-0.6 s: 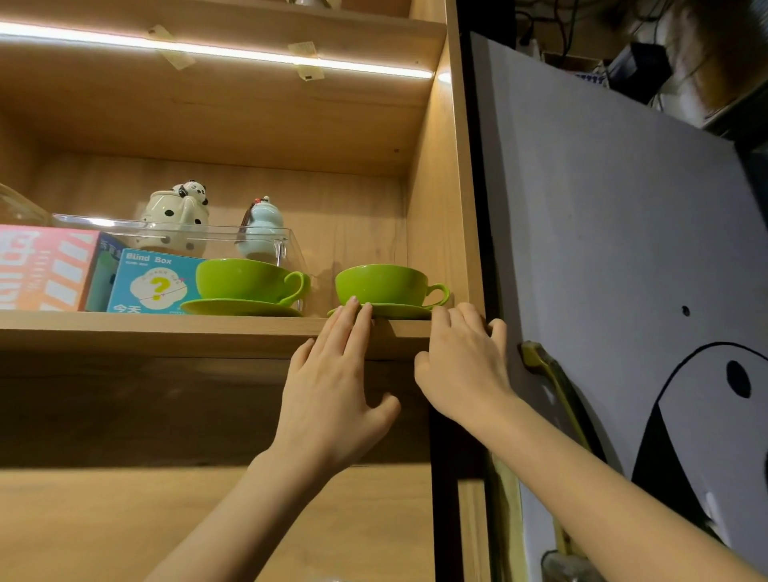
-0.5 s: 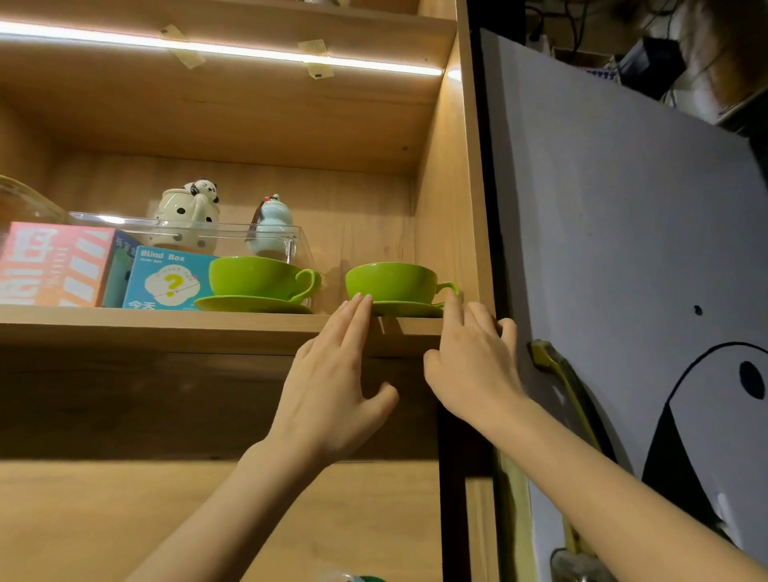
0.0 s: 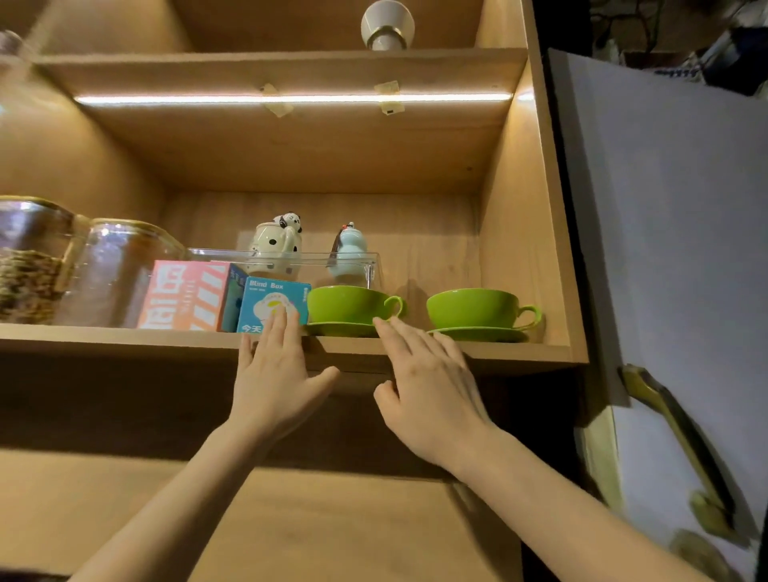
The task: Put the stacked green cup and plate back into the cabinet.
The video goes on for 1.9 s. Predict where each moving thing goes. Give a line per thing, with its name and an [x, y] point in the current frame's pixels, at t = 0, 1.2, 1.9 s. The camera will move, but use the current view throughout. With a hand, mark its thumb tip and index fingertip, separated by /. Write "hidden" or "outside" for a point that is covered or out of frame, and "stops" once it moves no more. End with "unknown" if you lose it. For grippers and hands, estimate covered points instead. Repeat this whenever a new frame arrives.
left hand: [338, 357]/[295, 298] [348, 386]/[325, 305] [354, 384]/[313, 302]

